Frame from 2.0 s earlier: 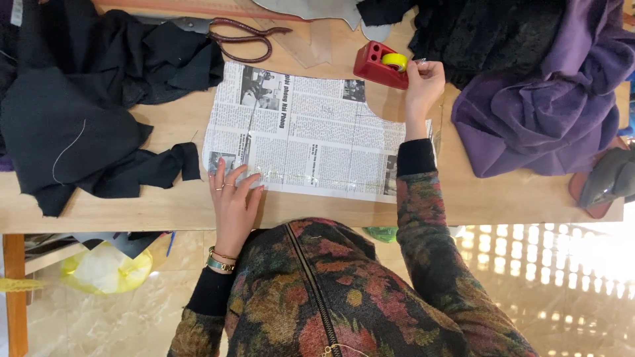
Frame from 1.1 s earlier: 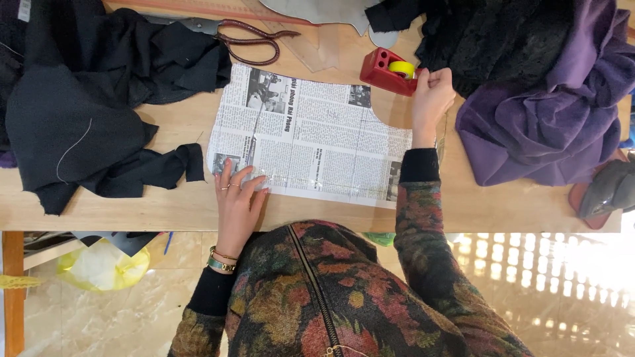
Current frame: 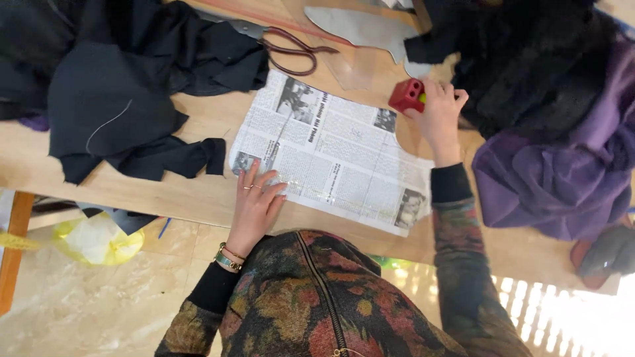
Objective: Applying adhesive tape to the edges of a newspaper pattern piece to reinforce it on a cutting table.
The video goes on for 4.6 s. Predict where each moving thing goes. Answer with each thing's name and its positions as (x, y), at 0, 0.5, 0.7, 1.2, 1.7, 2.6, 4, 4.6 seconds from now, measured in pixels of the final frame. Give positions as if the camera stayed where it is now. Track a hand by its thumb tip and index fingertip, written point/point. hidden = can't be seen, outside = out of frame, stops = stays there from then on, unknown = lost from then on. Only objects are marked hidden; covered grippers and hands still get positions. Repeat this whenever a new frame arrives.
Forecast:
red tape dispenser with yellow roll: (412, 97) (367, 12) (362, 7) (373, 33) stops
newspaper pattern piece: (332, 155) (332, 155) (332, 155) (335, 155) (347, 164) (353, 160) (359, 28) (335, 36)
left hand: (285, 195)/(285, 186) (262, 195)/(262, 190) (245, 202)/(245, 196) (248, 174)/(237, 157) (258, 158)/(244, 132) (262, 165)/(250, 144) (236, 60)/(191, 42) (209, 73)/(174, 63)
right hand: (408, 114)/(422, 81) (357, 31)/outside (358, 20)/outside (428, 179)/(453, 169) (436, 228)/(444, 220) (451, 210)/(454, 205) (471, 77)/(475, 69) (455, 81)/(447, 74)

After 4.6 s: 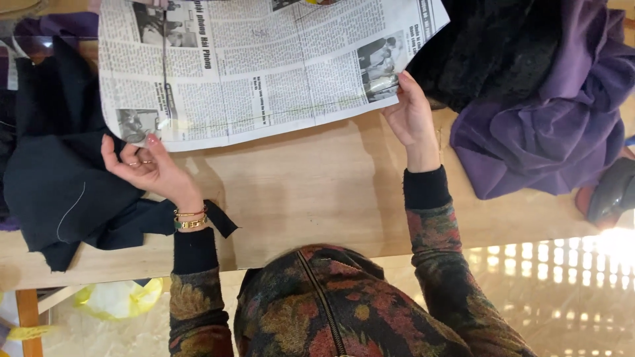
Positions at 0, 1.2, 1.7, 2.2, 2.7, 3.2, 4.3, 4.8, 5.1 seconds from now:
red tape dispenser with yellow roll: (318, 34) (318, 34) (318, 34) (318, 34) (318, 34) (331, 39) (336, 46) stops
newspaper pattern piece: (263, 64) (281, 153) (267, 153) stops
left hand: (147, 138)/(107, 141) (372, 222)/(377, 200) (374, 220)/(377, 201) (373, 223)/(378, 198) (376, 219)/(380, 196) (325, 53)/(341, 23) (339, 36)/(333, 25) stops
right hand: (398, 75)/(388, 71) (399, 190)/(389, 183) (390, 186)/(394, 187) (395, 98)/(393, 86) (368, 11)/(370, 26) (370, 24)/(370, 31) (370, 39)/(365, 43) (381, 30)/(375, 26) (366, 39)/(363, 32)

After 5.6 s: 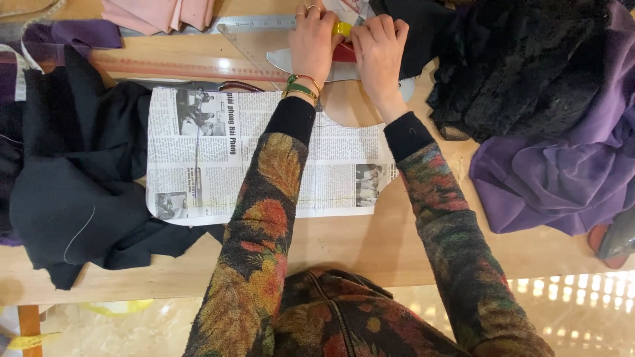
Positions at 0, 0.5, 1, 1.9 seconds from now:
red tape dispenser with yellow roll: (337, 43) (341, 41) (347, 52) hidden
strip of clear adhesive tape: (393, 22) (406, 19) (453, 134) (392, 248)
left hand: (340, 31)/(332, 19) (341, 35)/(334, 20) (397, 118)/(396, 125) (393, 259)/(386, 257)
right hand: (356, 26)/(354, 30) (424, 18)/(418, 15) (460, 140)/(452, 143) (397, 249)/(402, 246)

